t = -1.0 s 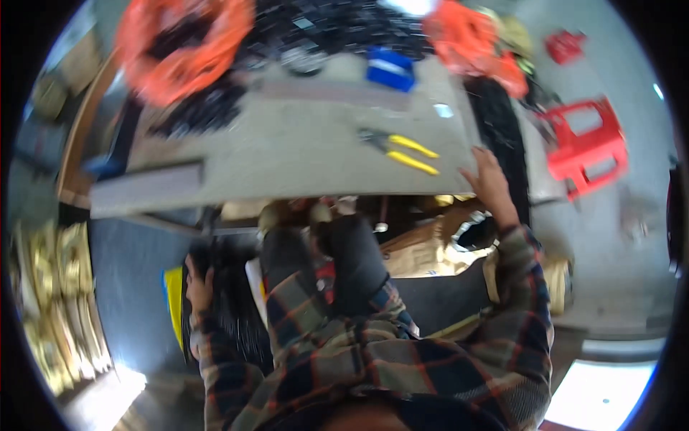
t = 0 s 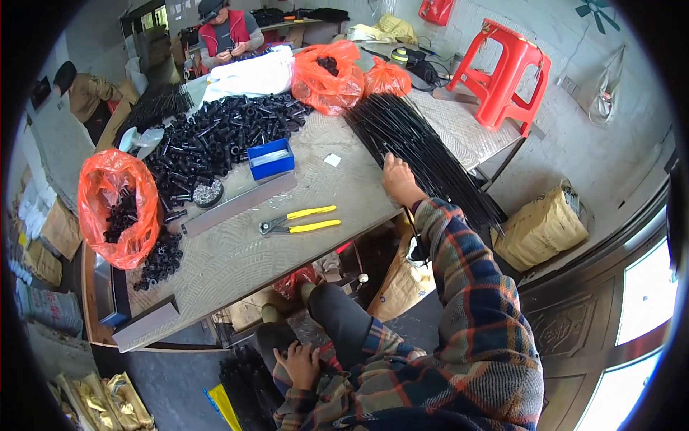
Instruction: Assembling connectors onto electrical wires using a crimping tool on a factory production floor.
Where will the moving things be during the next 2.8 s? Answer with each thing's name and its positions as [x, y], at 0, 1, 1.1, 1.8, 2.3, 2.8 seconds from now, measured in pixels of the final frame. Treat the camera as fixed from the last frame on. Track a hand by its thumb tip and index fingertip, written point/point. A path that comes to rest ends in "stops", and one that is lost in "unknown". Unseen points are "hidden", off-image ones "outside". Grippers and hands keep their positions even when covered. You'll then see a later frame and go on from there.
bunch of thin black metal rods: hidden [395, 170] [393, 165] [377, 45] [314, 107] [258, 194]
left hand: [318, 351]/[311, 346] [320, 348]/[315, 344] [319, 348]/[314, 344] [318, 349]/[314, 346] [331, 257]/[323, 235] [251, 168]/[264, 165]
right hand: [390, 173]/[393, 158] [383, 171]/[392, 170] [381, 166]/[389, 166] [363, 40]/[373, 46] [296, 105]/[301, 104] [274, 219]/[275, 208]

